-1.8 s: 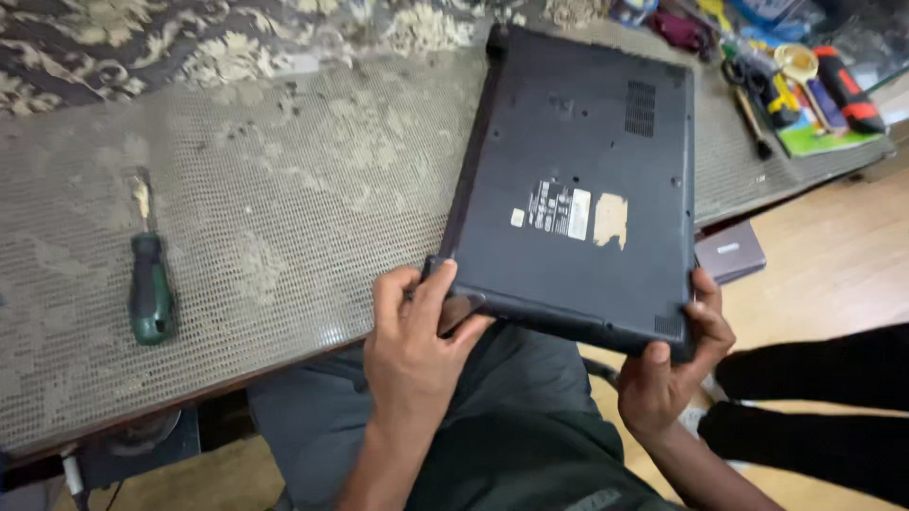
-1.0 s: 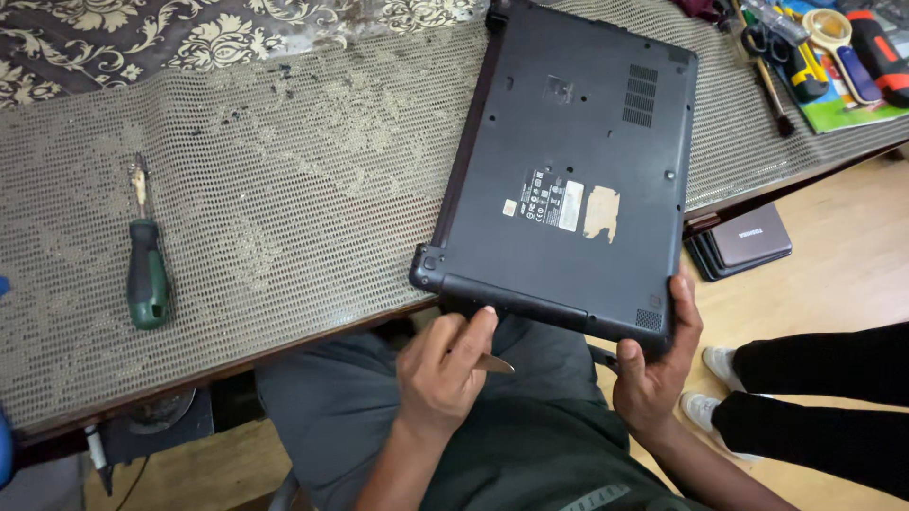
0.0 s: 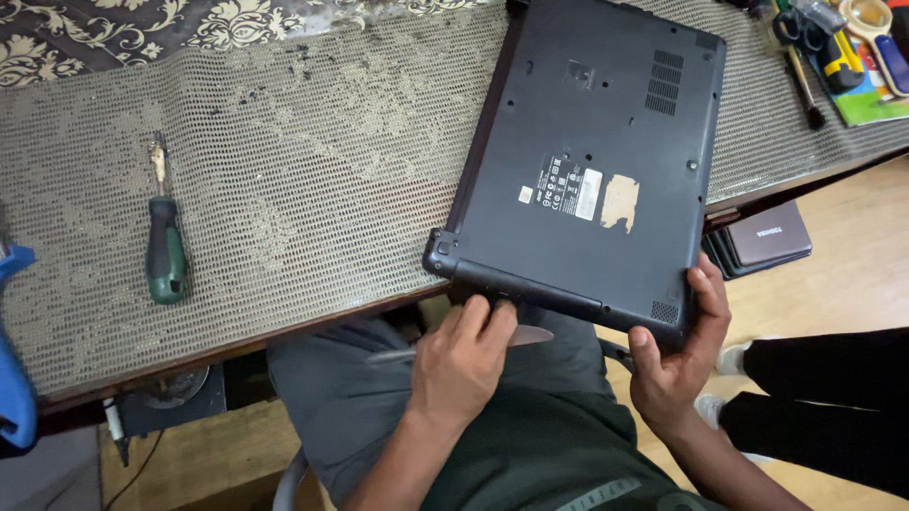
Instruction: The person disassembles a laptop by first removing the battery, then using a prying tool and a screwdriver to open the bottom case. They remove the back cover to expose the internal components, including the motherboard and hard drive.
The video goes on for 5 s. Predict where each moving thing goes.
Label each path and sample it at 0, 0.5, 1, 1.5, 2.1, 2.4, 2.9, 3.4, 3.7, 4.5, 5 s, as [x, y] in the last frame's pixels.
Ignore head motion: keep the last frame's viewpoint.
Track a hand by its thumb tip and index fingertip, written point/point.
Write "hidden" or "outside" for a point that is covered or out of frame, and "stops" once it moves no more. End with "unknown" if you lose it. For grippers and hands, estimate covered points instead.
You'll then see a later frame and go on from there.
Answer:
black laptop: [585, 162] [584, 161] [588, 135] [601, 141] [602, 135] [598, 133] [599, 138] [602, 134] stops
silver butter knife: [462, 345] [485, 342] [477, 316] [472, 294] [470, 297] [467, 297] [468, 298] [362, 271] [319, 220] [329, 205] [329, 205]
left hand: [496, 327]/[502, 329] [481, 313]/[483, 301] [496, 314]/[498, 293] [497, 295]/[461, 244] [496, 295]/[463, 246] [491, 289]/[465, 245] [493, 290]/[465, 249] [470, 216]/[406, 160] [424, 189]/[404, 153] [565, 271]/[549, 253] [555, 277]/[564, 281]
right hand: [645, 341]/[697, 283] [637, 348]/[711, 282] [660, 302]/[732, 248] [639, 285]/[751, 263] [548, 281]/[580, 246] [548, 275]/[574, 253] [549, 275]/[560, 257] [565, 269]/[569, 256] [628, 251]/[641, 247] [598, 277]/[628, 236] [588, 275]/[616, 262]

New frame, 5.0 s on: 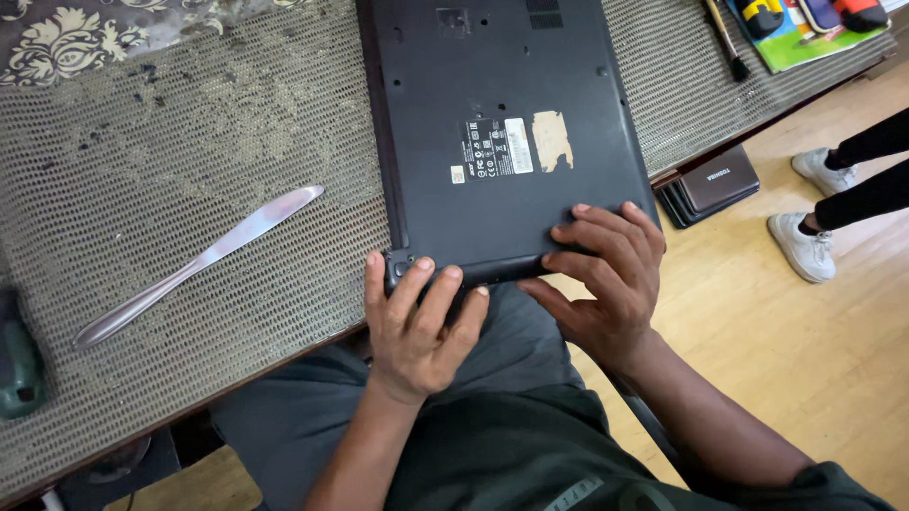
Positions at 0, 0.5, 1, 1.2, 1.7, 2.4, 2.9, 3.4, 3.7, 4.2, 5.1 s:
silver optical drive with yellow label: hidden hidden hidden hidden hidden hidden hidden hidden [495, 267] [495, 278] [503, 302]
left hand: [478, 298]/[488, 300] [480, 296]/[487, 296] [484, 300]/[484, 297] [477, 287]/[486, 285] [498, 299]/[489, 281] [496, 287]/[492, 269] [500, 285]/[501, 260] [495, 295]/[504, 265] [480, 290]/[483, 273] [481, 310]/[487, 295] [503, 375]/[523, 339]
right hand: [516, 287]/[543, 268] [514, 280]/[532, 271] [507, 288]/[525, 264] [507, 288]/[522, 264] [506, 289]/[522, 263] [498, 286]/[527, 256] [504, 266]/[534, 259] [499, 277]/[534, 261] [489, 293]/[531, 266] [510, 317]/[538, 291] [545, 367]/[547, 354]

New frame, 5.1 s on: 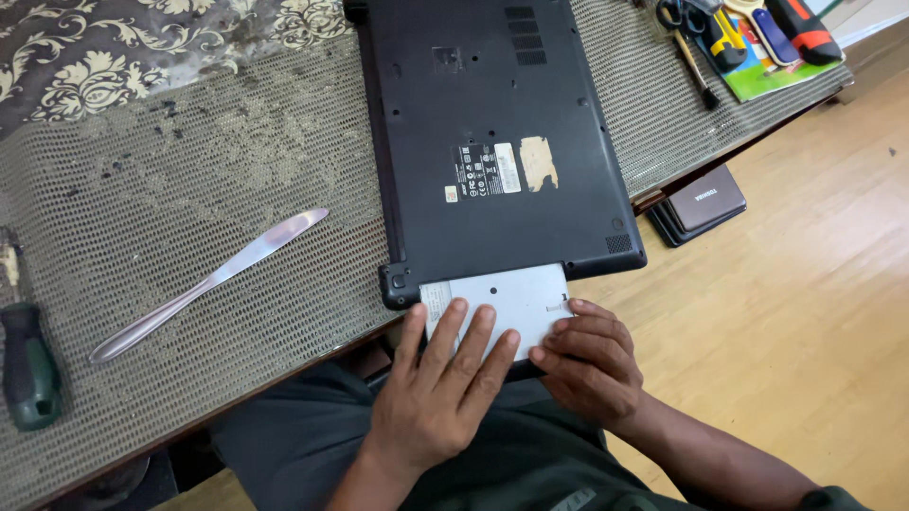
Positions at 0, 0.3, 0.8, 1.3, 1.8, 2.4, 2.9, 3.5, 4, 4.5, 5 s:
silver optical drive with yellow label: [497, 315] [505, 357] [527, 422] [490, 379] [530, 366] [496, 368] [490, 367] [460, 407] outside outside outside
left hand: [497, 384]/[516, 349] [514, 452]/[525, 427] [500, 485]/[507, 476] [480, 428]/[465, 391] [500, 422]/[504, 399] [432, 407]/[417, 358] [423, 399]/[420, 371] [381, 434]/[390, 392] outside outside outside
right hand: [538, 377]/[539, 364] [570, 430]/[561, 417] [540, 395]/[540, 347] [517, 382]/[505, 356] [572, 314]/[505, 318] [545, 358]/[527, 306] [534, 363]/[517, 312] [508, 424]/[487, 403] [508, 382]/[494, 361] [555, 320]/[544, 307] [658, 261]/[632, 225]

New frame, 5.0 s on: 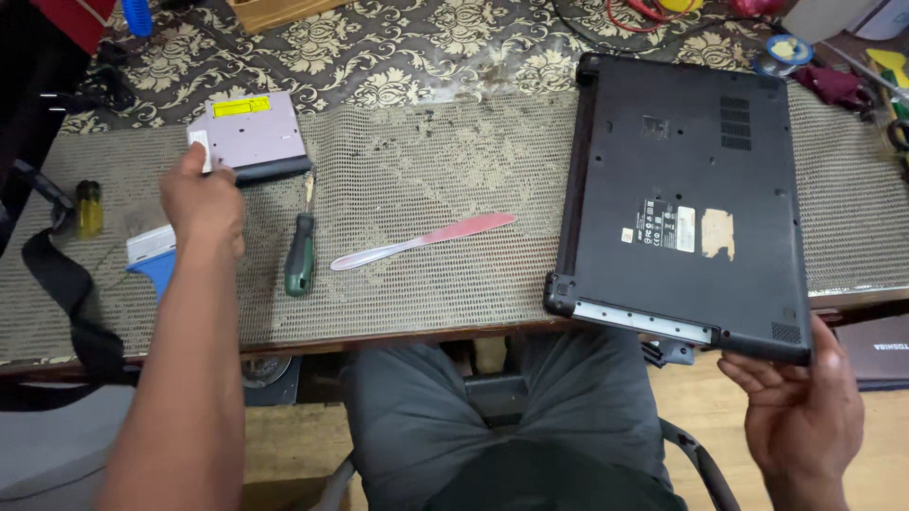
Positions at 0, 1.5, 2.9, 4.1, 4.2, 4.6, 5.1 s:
black laptop: [685, 203] [639, 209] [633, 207] [695, 211] [696, 211] stops
silver optical drive with yellow label: [253, 138] [292, 149] stops
left hand: [222, 173]/[195, 154] [610, 344]/[603, 319] [689, 387]/[713, 377] [571, 349]/[564, 290] [571, 356]/[568, 294] [591, 353]/[574, 303] [580, 341]/[587, 296]
right hand: [830, 365]/[804, 323] [667, 394]/[724, 337] [695, 408]/[727, 353] [832, 390]/[837, 344] [836, 389]/[836, 344] [752, 377]/[829, 336] [737, 376]/[830, 335]

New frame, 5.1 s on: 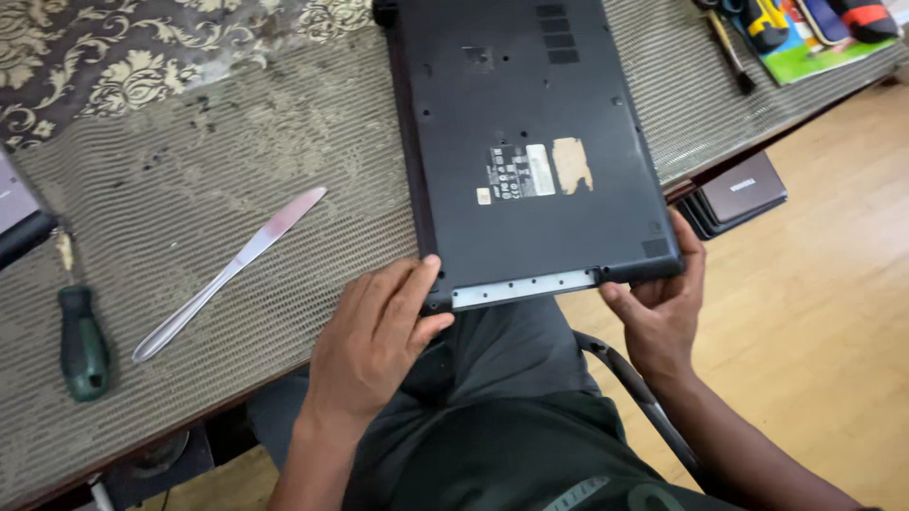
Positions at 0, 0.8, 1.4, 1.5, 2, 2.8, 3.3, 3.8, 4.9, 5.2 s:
black laptop: [528, 145] [525, 151] [523, 138] [523, 140] [538, 139] [529, 128] [498, 141] [431, 156] [454, 156] [457, 150]
silver butter knife: [233, 268] [233, 268] [233, 268] [233, 268] [233, 268] [233, 268] [233, 268] [243, 251] [454, 378] [454, 390]
left hand: [451, 321]/[436, 276] [455, 325]/[443, 280] [525, 282]/[534, 233] [534, 273]/[551, 230] [559, 269]/[581, 241] [515, 274]/[522, 256] [435, 296]/[420, 278] [211, 290]/[224, 302] [468, 395]/[455, 339] [473, 387]/[463, 329]
right hand: [608, 296]/[678, 224] [562, 290]/[577, 193] [558, 284]/[573, 270] [560, 290]/[592, 282] [609, 271]/[733, 209] [630, 293]/[703, 222] [526, 290]/[486, 223] [462, 254]/[414, 270] [538, 324]/[577, 265] [541, 312]/[578, 266]

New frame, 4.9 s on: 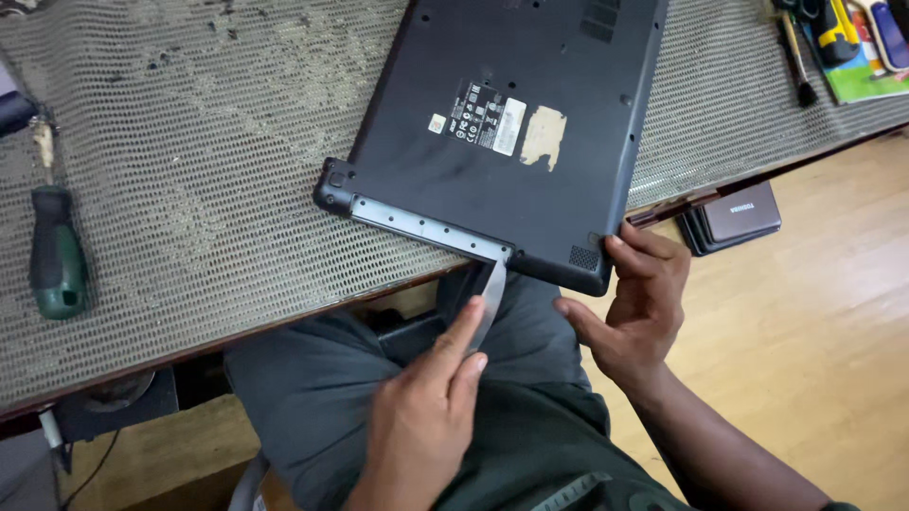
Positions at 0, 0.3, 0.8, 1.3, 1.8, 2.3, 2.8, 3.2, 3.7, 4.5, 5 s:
black laptop: [508, 106] [511, 101] [508, 100] [507, 95] [507, 103] [512, 84] [526, 91] [529, 89] [530, 90] [517, 88] [522, 92]
silver butter knife: [469, 348] [467, 361] [465, 361] [472, 349] [442, 328] [305, 200] [299, 208] [305, 203] [312, 200] [298, 199] [301, 212]
left hand: [481, 367]/[477, 308] [489, 360]/[484, 298] [481, 358]/[486, 292] [483, 352]/[484, 295] [448, 344]/[437, 288] [353, 196]/[321, 236] [347, 196]/[327, 193] [351, 185]/[335, 213] [356, 183]/[323, 238] [340, 195]/[306, 246] [356, 206]/[334, 193]
right hand: [565, 305]/[619, 248] [568, 292]/[619, 250] [563, 290]/[613, 250] [552, 295]/[614, 222] [596, 283]/[544, 265] [585, 289]/[555, 267] [582, 292]/[547, 256] [579, 297]/[549, 264] [578, 300]/[550, 261] [580, 296]/[555, 251] [579, 301]/[552, 263]

